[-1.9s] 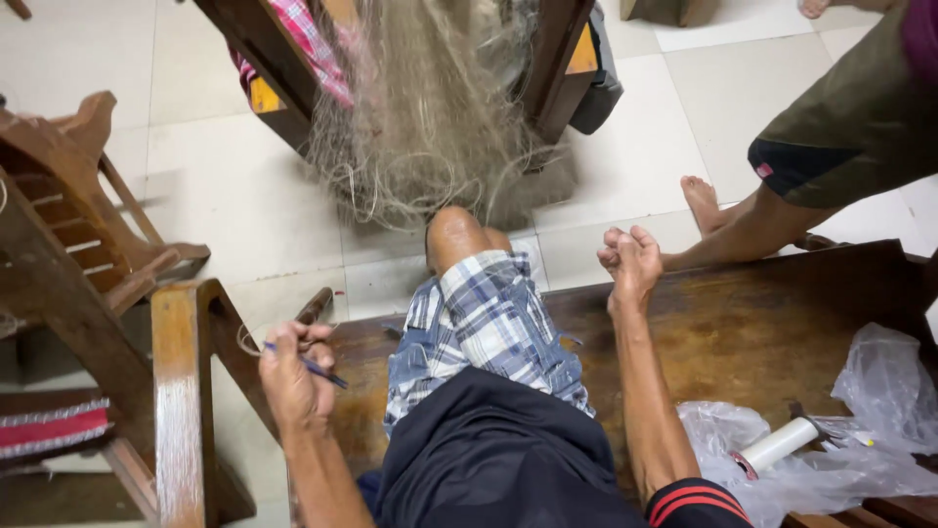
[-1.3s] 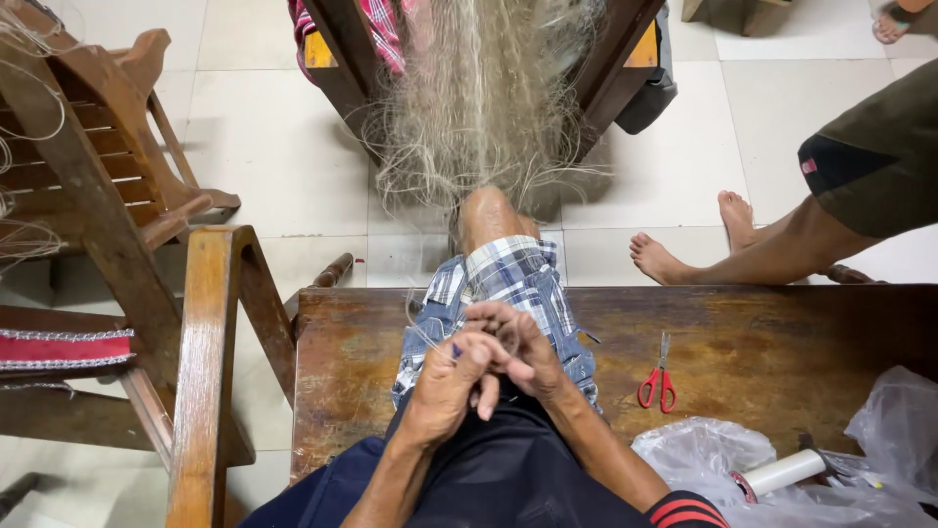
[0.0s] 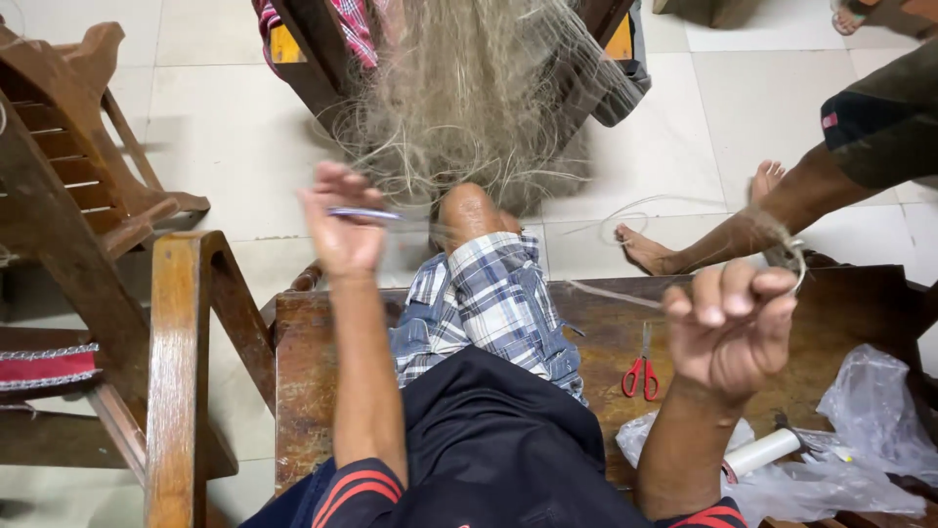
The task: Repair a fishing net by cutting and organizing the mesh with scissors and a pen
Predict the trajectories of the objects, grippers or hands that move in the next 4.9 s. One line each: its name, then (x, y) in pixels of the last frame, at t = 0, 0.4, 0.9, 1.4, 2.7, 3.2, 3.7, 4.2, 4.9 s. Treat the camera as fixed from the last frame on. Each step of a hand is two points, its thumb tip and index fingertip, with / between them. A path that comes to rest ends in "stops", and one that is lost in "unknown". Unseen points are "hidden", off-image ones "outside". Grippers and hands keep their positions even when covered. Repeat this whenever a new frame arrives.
blue pen: (362, 214) (82, 366) (201, 335) (70, 359) (170, 374) (332, 340) (406, 339) (438, 326) (384, 262)
beige nylon fishing net: (462, 103) (461, 96) (460, 91) (442, 99) (420, 109) (435, 113) (435, 119) (476, 89) (446, 111)
left hand: (302, 185)/(330, 170) outside/(45, 331) (138, 312)/(184, 304) outside/(39, 324) (119, 361)/(168, 334) (295, 310)/(337, 294) (406, 314)/(441, 308) (388, 288)/(419, 286) (365, 236)/(364, 226)
right hand: (784, 308)/(763, 290) (781, 261)/(772, 250) (675, 231)/(659, 230) (629, 214)/(631, 210) (631, 213)/(619, 207) (562, 297)/(540, 304) (521, 318)/(480, 317) (544, 356)/(500, 355) (723, 296)/(674, 297)

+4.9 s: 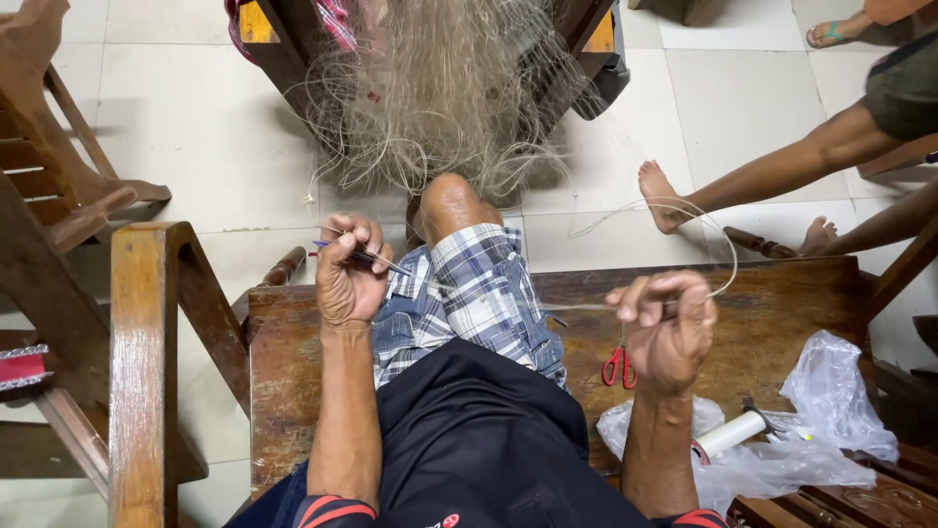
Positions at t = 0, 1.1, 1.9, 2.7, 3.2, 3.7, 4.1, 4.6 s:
blue pen: (366, 257) (330, 298) (309, 306) (303, 319) (301, 321) (252, 318) (228, 314) (334, 304)
beige nylon fishing net: (432, 100) (451, 88) (447, 85) (443, 75) (438, 95) (444, 95) (437, 105) (416, 131)
left hand: (347, 230)/(345, 220) (306, 258)/(318, 264) (272, 269)/(291, 266) (282, 279)/(294, 275) (267, 278)/(283, 273) (212, 280)/(229, 277) (182, 276)/(202, 278) (319, 268)/(335, 271)
right hand: (707, 288)/(661, 290) (726, 268)/(689, 263) (671, 262)/(644, 250) (666, 260)/(643, 249) (694, 249)/(684, 240) (690, 248)/(685, 240) (703, 240)/(697, 240) (584, 264)/(577, 264)

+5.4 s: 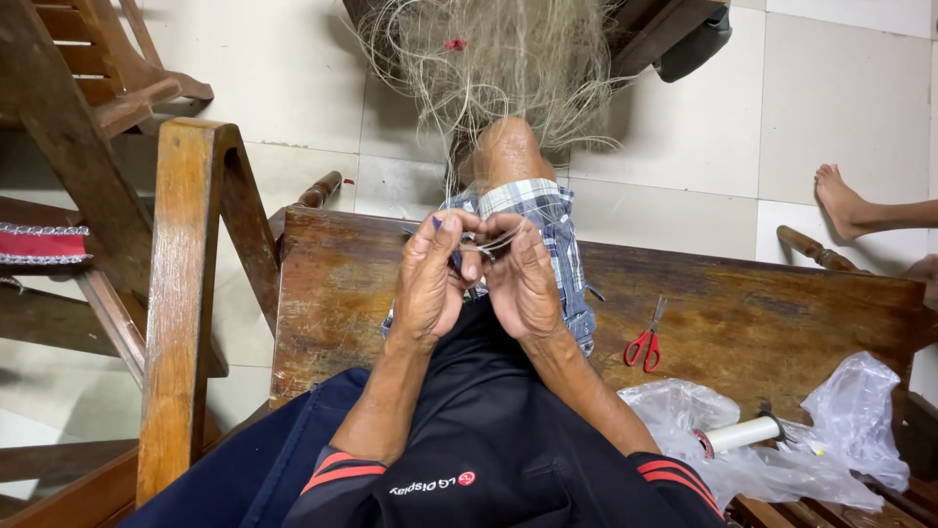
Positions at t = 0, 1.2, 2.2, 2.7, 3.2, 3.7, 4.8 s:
blue pen: (454, 252) (481, 263) (463, 276) (541, 299) (564, 257) hidden (484, 275)
beige nylon fishing net: (495, 66) (507, 81) (530, 71) (573, 60) (572, 56) (549, 61) (516, 77)
left hand: (452, 217)/(471, 220) (476, 277)/(485, 241) (459, 246)/(468, 247) (517, 235)/(539, 237) (600, 265)/(626, 258) (553, 215)/(573, 216) (450, 195)/(483, 189)
right hand: (521, 233)/(498, 220) (557, 217)/(551, 206) (662, 229)/(655, 222) (734, 230)/(719, 238) (729, 228)/(717, 240) (688, 236)/(666, 243) (748, 200)/(732, 203)

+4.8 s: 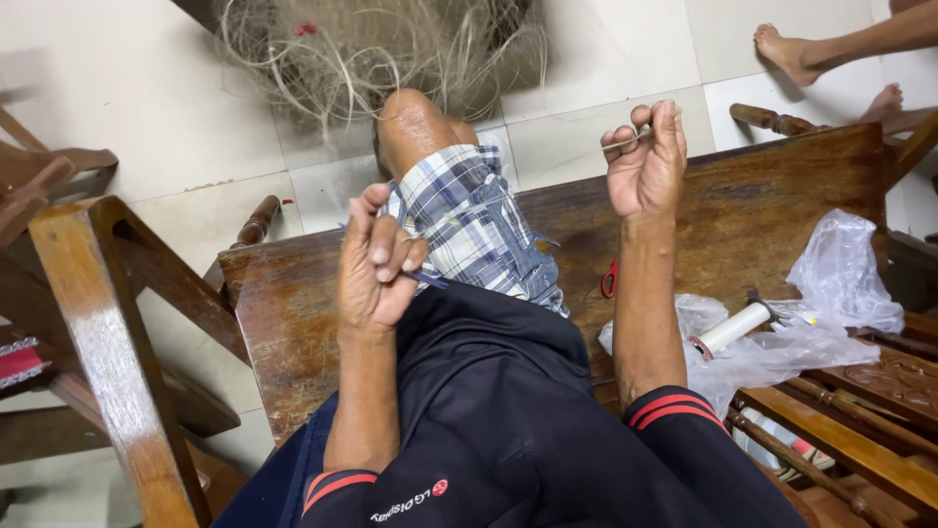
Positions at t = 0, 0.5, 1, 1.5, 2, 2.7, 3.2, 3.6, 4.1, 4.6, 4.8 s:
blue pen: (418, 273) (433, 286) (437, 286) (415, 265) (415, 262) (428, 188) (358, 246) (395, 275) (343, 245) (348, 258) (357, 260)
beige nylon fishing net: (381, 56) (371, 66) (370, 64) (375, 64) (371, 66) (379, 58) (400, 42) (382, 16) (372, 28) outside outside
left hand: (355, 204)/(386, 188) (383, 210)/(415, 200) (396, 212)/(425, 202) (388, 207)/(407, 197) (409, 207)/(428, 204) (406, 141)/(434, 132) (330, 214)/(348, 208) (374, 230)/(384, 239) (316, 219)/(320, 218) (334, 223)/(330, 232) (346, 219)/(343, 231)
right hand: (668, 105)/(654, 113) (536, 180)/(509, 183) (483, 224)/(463, 218) (504, 217)/(497, 221) (524, 208)/(517, 216) (595, 191)/(586, 193) (640, 161)/(638, 159) (602, 169)/(596, 176) (599, 158)/(593, 163) (549, 159)/(524, 152) (538, 190)/(507, 171)

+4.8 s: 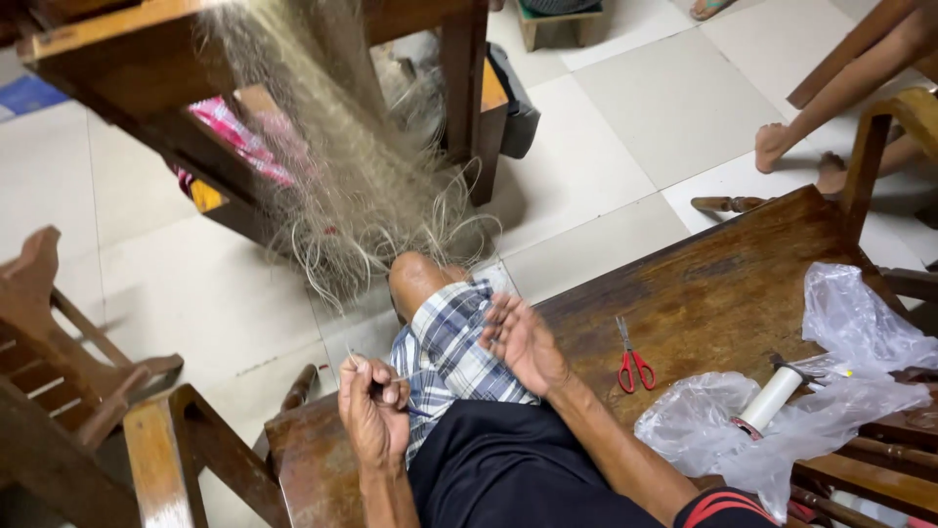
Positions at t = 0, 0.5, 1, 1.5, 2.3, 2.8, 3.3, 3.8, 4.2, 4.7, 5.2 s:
blue pen: (380, 393) (416, 395) (420, 397) (431, 408) (422, 401) (425, 397) (414, 326) (366, 312) (341, 327) outside (248, 372)
beige nylon fishing net: (352, 154) (349, 144) (351, 142) (351, 144) (356, 159) (366, 156) (364, 172) (348, 188) (352, 188) (298, 224) (351, 199)
left hand: (367, 359)/(366, 370) (398, 357)/(393, 364) (403, 356)/(407, 361) (424, 359)/(418, 361) (417, 361)/(407, 363) (400, 355)/(397, 350) (406, 292)/(411, 288) (319, 282)/(351, 271) (301, 286)/(316, 285) outside (218, 329)/(217, 329)
right hand: (519, 304)/(493, 295) (451, 347)/(445, 348) (455, 348)/(450, 352) (458, 342)/(451, 344) (454, 339)/(450, 340) (463, 331)/(458, 329) (513, 307)/(512, 301) (545, 272)/(544, 265) (526, 277)/(523, 271) (524, 266)/(518, 256) (527, 242)/(524, 238)

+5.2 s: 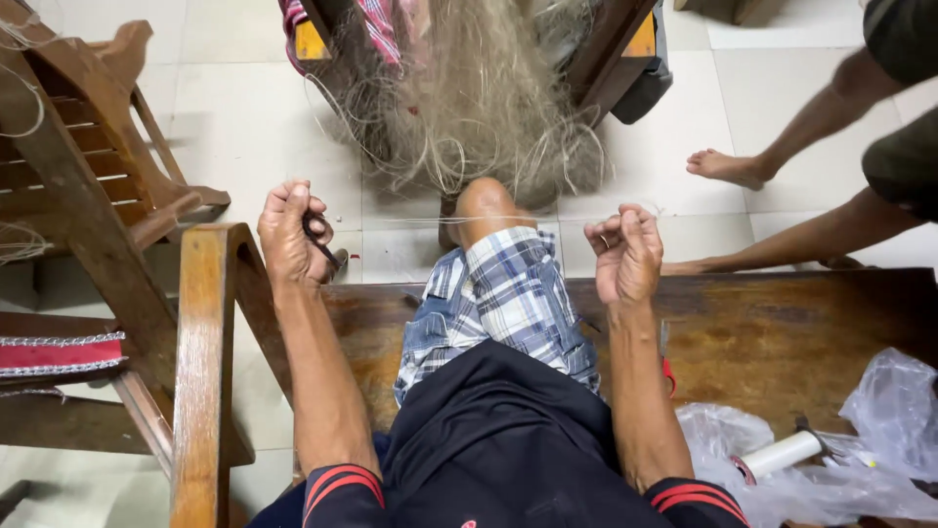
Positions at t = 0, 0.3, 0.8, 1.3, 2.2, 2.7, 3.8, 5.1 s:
blue pen: (314, 238) (330, 270) (355, 269) (384, 275) (442, 293) hidden (411, 280) (413, 286)
beige nylon fishing net: (472, 100) (464, 118) (462, 123) (455, 129) (451, 118) (462, 124) (466, 122) (468, 138)
left hand: (299, 186)/(297, 186) (329, 213)/(328, 211) (336, 220)/(342, 224) (360, 231)/(369, 234) (441, 247)/(450, 244) (460, 270)/(467, 260) (406, 243)/(410, 247) (392, 247)/(399, 249)
right hand: (629, 212)/(627, 207) (636, 208)/(632, 204) (639, 204)/(629, 199) (544, 270)/(527, 262) (466, 270)/(468, 265) (510, 259)/(510, 257) (606, 226)/(590, 238) (678, 206)/(658, 213)

